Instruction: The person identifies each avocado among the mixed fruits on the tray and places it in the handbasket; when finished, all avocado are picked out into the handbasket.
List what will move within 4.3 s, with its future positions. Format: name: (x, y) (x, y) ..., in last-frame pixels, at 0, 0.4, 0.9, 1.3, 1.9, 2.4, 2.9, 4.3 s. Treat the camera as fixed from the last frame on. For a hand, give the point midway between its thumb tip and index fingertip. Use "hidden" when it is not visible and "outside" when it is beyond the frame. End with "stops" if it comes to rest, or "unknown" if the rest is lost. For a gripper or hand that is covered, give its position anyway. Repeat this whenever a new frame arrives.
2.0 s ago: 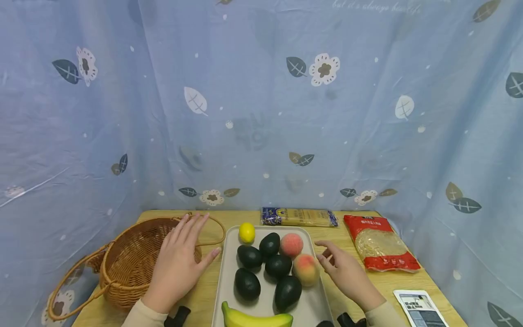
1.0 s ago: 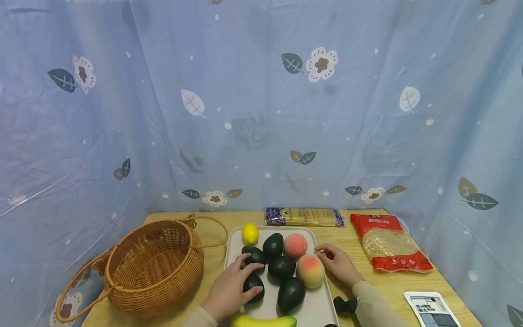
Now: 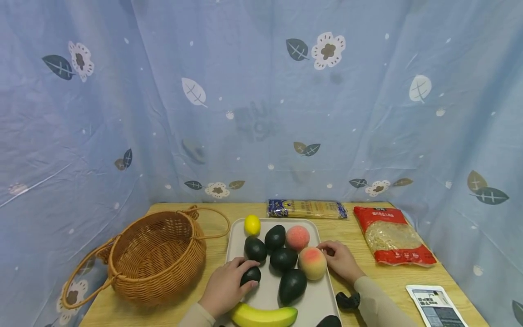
dark green avocado: (249, 276) (235, 253) (176, 232) (164, 242) (170, 254) (168, 258) (167, 264) (167, 264)
left hand: (260, 277) (246, 255) (189, 234) (174, 239) (179, 251) (184, 248) (243, 252) (261, 254)

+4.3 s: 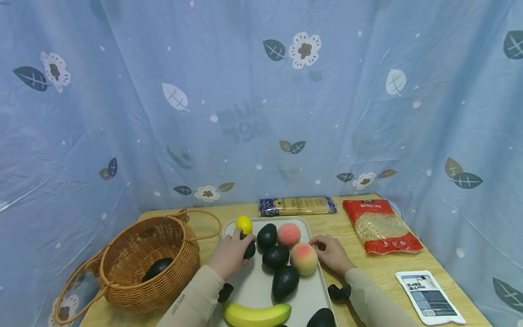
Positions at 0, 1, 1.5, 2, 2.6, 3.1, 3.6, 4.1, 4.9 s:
dark green avocado: (248, 247) (164, 235) (158, 245) (146, 264) stops
left hand: (253, 254) (170, 240) unknown

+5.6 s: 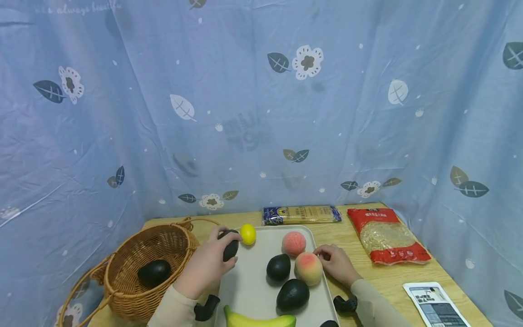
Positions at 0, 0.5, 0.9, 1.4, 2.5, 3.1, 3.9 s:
dark green avocado: (229, 245) (184, 240) (162, 250) (165, 265) hidden (174, 265) (174, 265)
left hand: (241, 251) (197, 242) (174, 253) (173, 265) (207, 242) (262, 263) (301, 297)

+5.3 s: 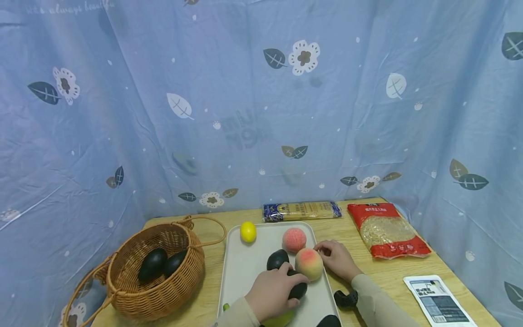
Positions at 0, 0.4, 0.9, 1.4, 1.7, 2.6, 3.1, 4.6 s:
dark green avocado: (295, 287) (281, 272) (245, 247) (205, 244) (188, 249) (163, 253) (163, 259) (149, 261)
left hand: (307, 295) (293, 276) (256, 249) (217, 243) (198, 245) (169, 252) (171, 256) (257, 253)

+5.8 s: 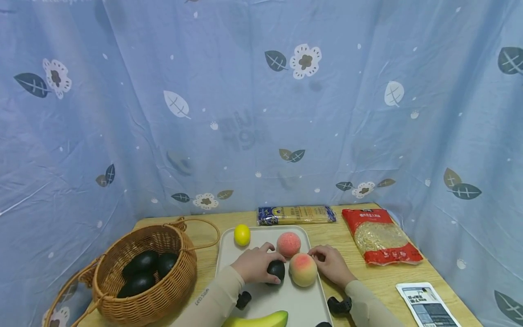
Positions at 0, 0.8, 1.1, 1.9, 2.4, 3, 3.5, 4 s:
dark green avocado: (275, 269) (269, 266) (259, 260) (221, 249) (193, 244) (158, 245) (157, 254) (160, 263)
left hand: (285, 274) (278, 275) (268, 267) (232, 253) (204, 245) (167, 244) (163, 252) (168, 259)

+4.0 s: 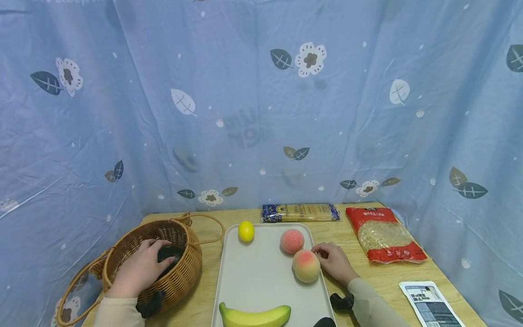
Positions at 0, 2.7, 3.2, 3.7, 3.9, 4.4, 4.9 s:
dark green avocado: (166, 257) (158, 265) stops
dark green avocado: (324, 322) hidden hidden hidden (301, 304) (270, 284) (232, 267)

